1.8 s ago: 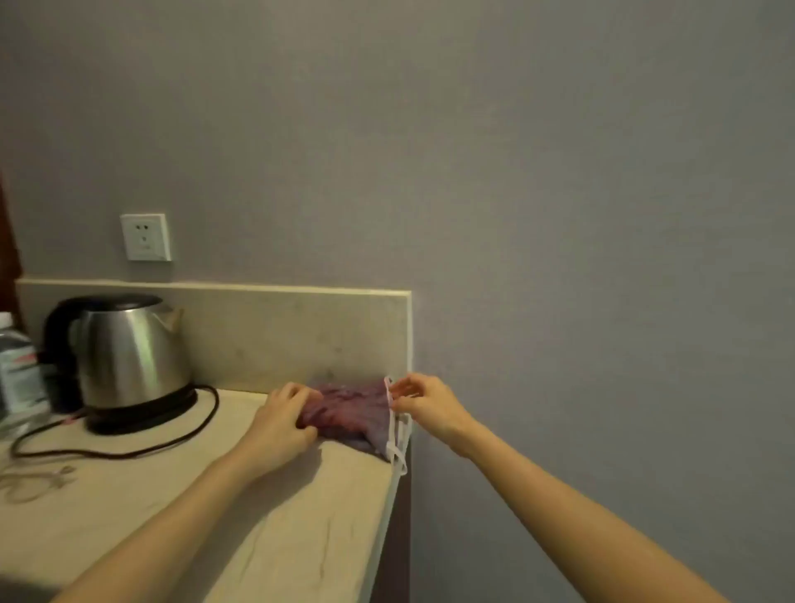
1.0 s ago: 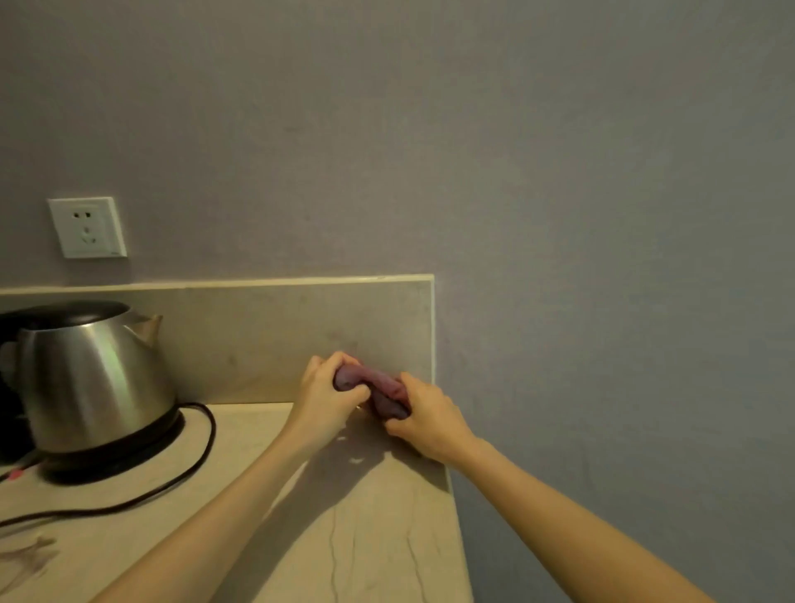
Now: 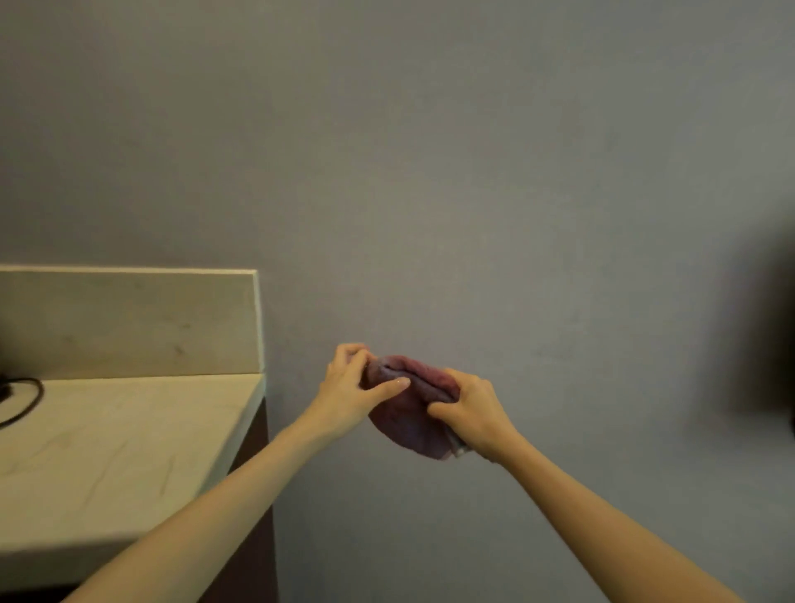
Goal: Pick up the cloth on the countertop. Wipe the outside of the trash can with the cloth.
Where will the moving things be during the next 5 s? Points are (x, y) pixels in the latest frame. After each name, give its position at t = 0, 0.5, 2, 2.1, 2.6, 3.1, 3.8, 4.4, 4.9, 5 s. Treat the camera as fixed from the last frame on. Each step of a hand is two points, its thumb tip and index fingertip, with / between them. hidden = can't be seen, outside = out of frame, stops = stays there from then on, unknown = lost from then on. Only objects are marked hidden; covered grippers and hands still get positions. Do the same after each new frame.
purple cloth with white trim: (414, 405) (526, 453) (499, 587) outside outside outside outside outside outside outside
left hand: (409, 384)/(380, 380) (487, 441)/(480, 416) (467, 567)/(464, 552) (465, 589)/(462, 571) outside outside outside outside outside outside
right hand: (435, 410)/(430, 396) (549, 452)/(544, 443) (510, 592)/(500, 571) outside/(497, 590) outside outside outside outside outside outside

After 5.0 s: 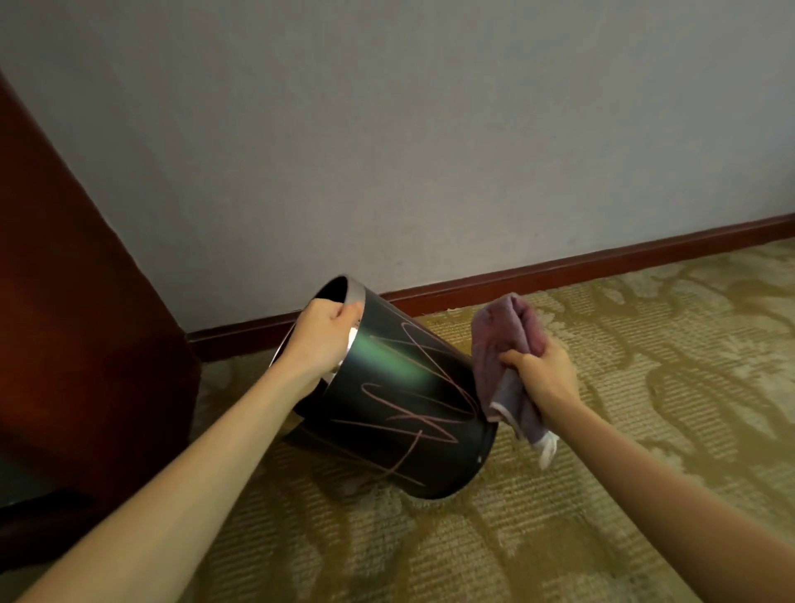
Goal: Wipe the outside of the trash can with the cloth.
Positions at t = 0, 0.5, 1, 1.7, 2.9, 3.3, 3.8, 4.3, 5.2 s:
purple cloth with white trim: (511, 368) (459, 383) (443, 346) (425, 378) (431, 372) (444, 364) (427, 339) (421, 371) (409, 342)
black trash can with silver rim: (389, 392) (377, 394) (366, 403) (350, 394) (383, 392) (387, 393) (381, 399) (387, 391) (391, 395)
left hand: (357, 301)/(338, 336) (343, 288)/(324, 323) (321, 305)/(326, 331) (302, 291)/(299, 323) (332, 290)/(328, 321) (361, 298)/(339, 330) (336, 301)/(324, 333) (343, 298)/(331, 329) (348, 295)/(334, 326)
right hand: (501, 355)/(514, 341) (436, 359)/(454, 338) (412, 323)/(410, 320) (395, 368)/(414, 336) (411, 355)/(424, 330) (430, 329)/(426, 321) (410, 306)/(402, 306) (398, 343)/(413, 320) (398, 304)/(397, 295)

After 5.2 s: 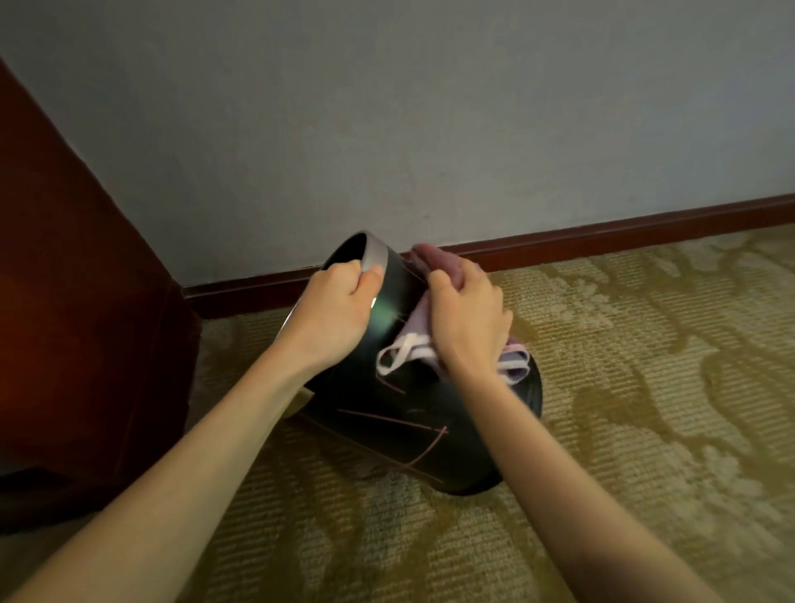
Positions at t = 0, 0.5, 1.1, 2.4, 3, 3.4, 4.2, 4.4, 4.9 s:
purple cloth with white trim: (447, 321) (452, 334) (448, 288) (442, 284) (434, 297) (451, 287) (501, 334) (497, 322) (503, 364)
black trash can with silver rim: (411, 369) (414, 372) (408, 370) (423, 366) (415, 370) (419, 372) (431, 372) (430, 373) (404, 365)
left hand: (376, 260)/(358, 301) (396, 263)/(377, 305) (399, 259)/(383, 304) (393, 248)/(386, 290) (378, 258)/(365, 299) (400, 264)/(384, 309) (413, 260)/(392, 301) (403, 263)/(398, 301) (376, 245)/(367, 287)
right hand: (438, 274)/(434, 260) (441, 287)/(441, 270) (426, 242)/(413, 242) (426, 235)/(418, 230) (413, 249)/(403, 245) (429, 250)/(414, 253) (490, 296)/(467, 285) (470, 291)/(454, 289) (490, 337)/(493, 308)

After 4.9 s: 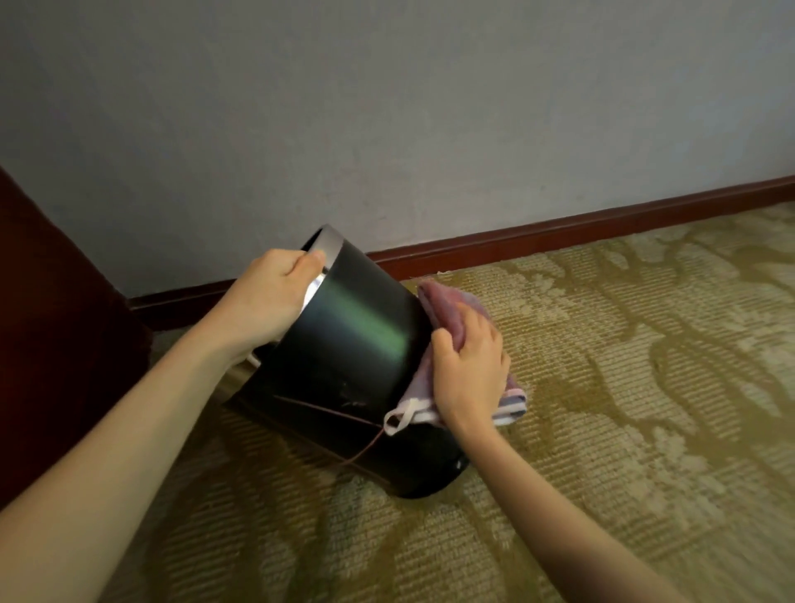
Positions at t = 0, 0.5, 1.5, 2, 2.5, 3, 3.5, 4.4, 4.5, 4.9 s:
purple cloth with white trim: (457, 361) (460, 350) (509, 325) (464, 359) (422, 399) (437, 362) (433, 381) (422, 341) (420, 342) (406, 380)
black trash can with silver rim: (355, 367) (358, 358) (336, 394) (309, 391) (292, 377) (323, 386) (317, 373) (319, 375) (319, 375) (311, 369)
left hand: (320, 245)/(315, 290) (322, 244)/(299, 286) (263, 282)/(248, 324) (261, 256)/(230, 308) (249, 247)/(242, 287) (285, 268)/(263, 308) (288, 235)/(269, 276) (269, 246)/(256, 292) (269, 242)/(256, 287) (275, 230)/(264, 271)
right hand: (442, 334)/(447, 306) (442, 317)/(443, 288) (516, 296)/(498, 264) (463, 337)/(438, 307) (376, 377)/(409, 331) (407, 320)/(389, 326) (410, 351)/(427, 313) (395, 299)/(375, 300) (396, 298)/(378, 298) (372, 357)/(399, 309)

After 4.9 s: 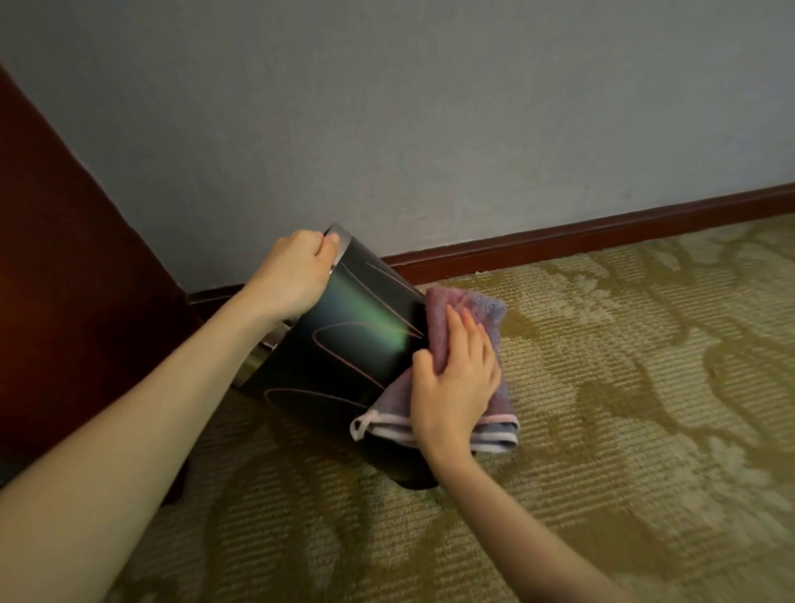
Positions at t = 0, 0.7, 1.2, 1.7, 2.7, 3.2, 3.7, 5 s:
purple cloth with white trim: (453, 374) (467, 341) (448, 363) (443, 352) (437, 362) (451, 325) (410, 353) (383, 352)
black trash can with silver rim: (363, 361) (386, 375) (382, 365) (376, 368) (380, 365) (381, 369) (374, 364) (365, 364)
left hand: (331, 229)/(322, 267) (357, 259)/(337, 300) (354, 235)/(342, 276) (341, 247)/(327, 288) (347, 236)/(336, 276) (359, 246)/(345, 286) (340, 236)/(331, 275) (323, 239)/(318, 273)
right hand: (421, 351)/(446, 306) (445, 297)/(426, 297) (423, 328)/(445, 290) (414, 308)/(419, 280) (409, 339)/(418, 291) (434, 284)/(425, 268) (382, 340)/(374, 301) (347, 342)/(340, 299)

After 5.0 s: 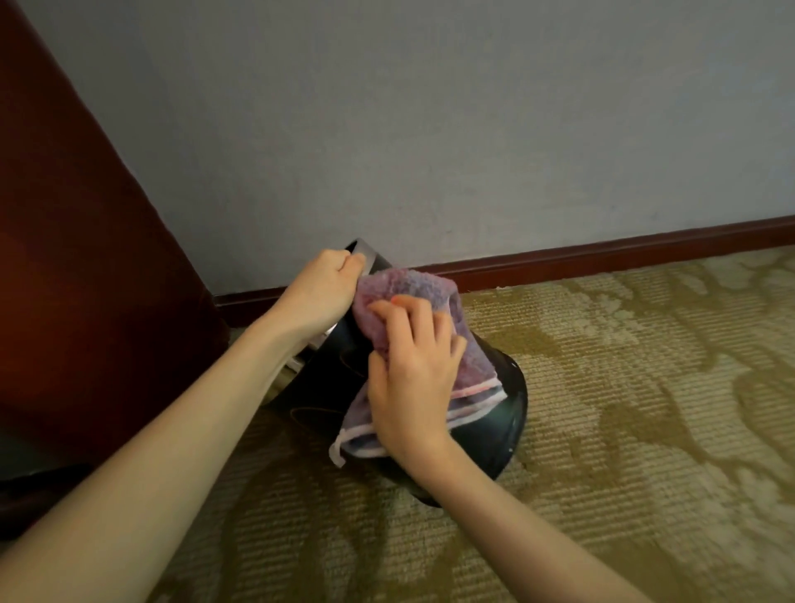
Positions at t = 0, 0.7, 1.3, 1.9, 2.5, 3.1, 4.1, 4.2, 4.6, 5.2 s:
purple cloth with white trim: (416, 364) (472, 330) (513, 382) (489, 394) (406, 392) (479, 410) (659, 466) (656, 469) (626, 463) (612, 455)
black trash can with silver rim: (396, 375) (414, 384) (398, 374) (383, 373) (395, 370) (417, 372) (515, 416) (521, 420) (518, 420) (466, 415)
left hand: (360, 250)/(355, 283) (400, 262)/(384, 300) (375, 243)/(364, 275) (361, 243)/(364, 256) (365, 243)/(367, 263) (401, 245)/(404, 262) (658, 412)/(604, 407) (645, 428)/(596, 413) (559, 478)/(503, 469) (516, 367)/(470, 406)
right hand: (380, 352)/(376, 310) (450, 284)/(451, 285) (495, 339)/(499, 327) (471, 365)/(479, 342) (357, 377)/(349, 355) (437, 399)/(429, 374) (673, 425)/(671, 406) (670, 429)/(673, 412) (639, 423)/(648, 407) (626, 411)/(630, 399)

